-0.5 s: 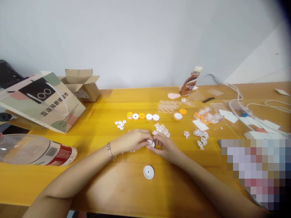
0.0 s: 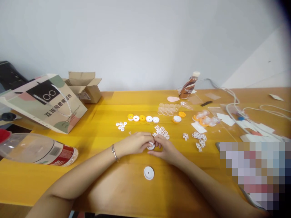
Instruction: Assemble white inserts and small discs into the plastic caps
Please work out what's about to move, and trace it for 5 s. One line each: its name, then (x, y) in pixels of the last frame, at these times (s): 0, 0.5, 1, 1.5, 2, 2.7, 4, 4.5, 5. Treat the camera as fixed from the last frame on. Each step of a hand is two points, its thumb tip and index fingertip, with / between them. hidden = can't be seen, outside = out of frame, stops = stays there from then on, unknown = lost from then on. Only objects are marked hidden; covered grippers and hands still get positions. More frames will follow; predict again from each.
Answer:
clear plastic cover: hidden hidden hidden (149, 134) (151, 135) (151, 139) (149, 144) (150, 142) (152, 139)
left hand: (151, 143)/(154, 147) (154, 121)/(156, 118) (166, 110)/(164, 107) (149, 129)/(150, 124) (153, 139)/(155, 133) (153, 139)/(153, 135) (153, 142)/(146, 141) (151, 141)/(149, 141) (150, 138)/(153, 132)
right hand: (150, 151)/(154, 148) (153, 153)/(151, 145) (155, 156)/(152, 146) (153, 147)/(152, 140) (153, 146)/(150, 140) (152, 147)/(149, 145) (150, 150)/(149, 150) (151, 147)/(148, 146) (152, 146)/(149, 144)

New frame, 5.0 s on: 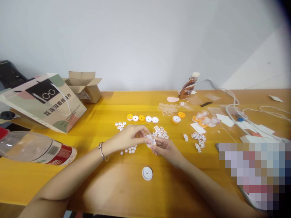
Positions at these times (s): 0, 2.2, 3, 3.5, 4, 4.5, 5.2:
white and orange two-part cap: (151, 142) (197, 121) (194, 121) hidden hidden hidden hidden
clear plastic cover: (151, 139) (196, 119) (194, 119) hidden hidden hidden hidden
orange plastic cap: (130, 116) (130, 116) (130, 116) (130, 116) (129, 117) (138, 124) (145, 142)
left hand: (148, 138)/(152, 132) (113, 121)/(115, 122) (124, 122)/(125, 123) (145, 144)/(146, 146) (132, 118)/(132, 114) (138, 127)/(140, 119) (144, 142)/(150, 137)
right hand: (150, 147)/(148, 144) (191, 119)/(198, 116) (186, 119)/(190, 113) (162, 133)/(159, 131) (160, 136)/(158, 136) (160, 135)/(158, 136) (159, 137)/(156, 137)

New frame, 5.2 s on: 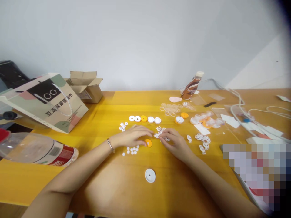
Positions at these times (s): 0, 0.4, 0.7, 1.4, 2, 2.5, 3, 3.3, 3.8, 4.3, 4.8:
tiny clear plastic peg: (131, 135) (131, 135) (131, 133) (144, 136) hidden hidden hidden (149, 142) hidden hidden hidden
left hand: (147, 144)/(153, 138) (127, 128)/(129, 131) (130, 133)/(131, 134) (143, 136)/(144, 137) (148, 140)/(148, 140) (147, 143)/(148, 142) (144, 144)/(147, 145) (143, 144)/(148, 143) stops
right hand: (162, 138)/(159, 139) (158, 146)/(155, 147) (157, 147)/(155, 148) (155, 155)/(147, 148) (155, 154)/(147, 146) (155, 153)/(147, 146) (153, 148)/(148, 146) (153, 146)/(150, 145) stops

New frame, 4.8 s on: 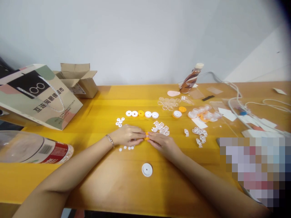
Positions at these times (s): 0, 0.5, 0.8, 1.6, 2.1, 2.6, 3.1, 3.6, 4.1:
small white disc: hidden hidden hidden (135, 139) (135, 139) (136, 139) (143, 136) (150, 133) (149, 134)
left hand: (141, 140)/(148, 138) (145, 138)/(146, 138) (147, 136)/(147, 136) (143, 132)/(146, 129) (133, 138)/(136, 139) (135, 138)/(136, 138) (146, 133)/(149, 135) (148, 134)/(148, 134) (149, 135)/(147, 136)
right hand: (151, 140)/(147, 139) (150, 141)/(146, 139) (150, 141)/(146, 140) (150, 137)/(151, 133) stops

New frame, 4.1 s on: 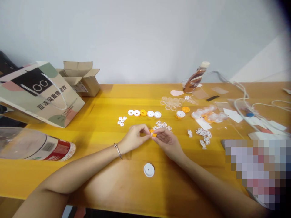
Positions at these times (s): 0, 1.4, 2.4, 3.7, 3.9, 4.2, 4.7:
small white disc: (152, 134) (154, 135) (152, 136) (151, 140) (150, 139) (152, 137) (154, 135)
small white disc: hidden (139, 141) (149, 132) (153, 137) (152, 136) (152, 133) (154, 130)
white round cap with centre hole: (149, 170) (149, 170) (149, 170) (149, 170) (149, 170) (149, 170) (150, 151)
left hand: (151, 135)/(149, 135) (138, 140)/(138, 138) (148, 132)/(150, 132) (151, 136)/(150, 132) (151, 135)/(149, 131) (150, 127)/(147, 126) (151, 178)/(156, 172)

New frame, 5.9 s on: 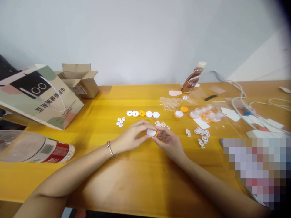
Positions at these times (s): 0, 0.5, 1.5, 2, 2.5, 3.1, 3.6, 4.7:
orange plastic cap: (156, 133) (155, 133) (154, 137) (152, 140) hidden hidden hidden hidden
white round cap with centre hole: (151, 133) (151, 133) (151, 135) (150, 137) (150, 150) (149, 163) stops
white cut-out insert: (188, 133) (188, 133) (188, 133) (188, 133) hidden hidden hidden (154, 136)
white cut-out insert: hidden hidden hidden hidden hidden hidden (156, 128) (148, 133)
left hand: (151, 136)/(158, 130) (151, 138)/(158, 130) (149, 138)/(157, 132) (148, 140)/(159, 133) (149, 154)/(154, 149) (153, 148)/(153, 139) (155, 132)/(154, 132) (148, 136)/(150, 129)
right hand: (153, 137)/(154, 128) (153, 139)/(155, 129) (153, 140)/(155, 134) (153, 140)/(154, 136) (168, 127)/(171, 128) (184, 130)/(185, 131) (173, 125)/(171, 125) (154, 136)/(157, 136)

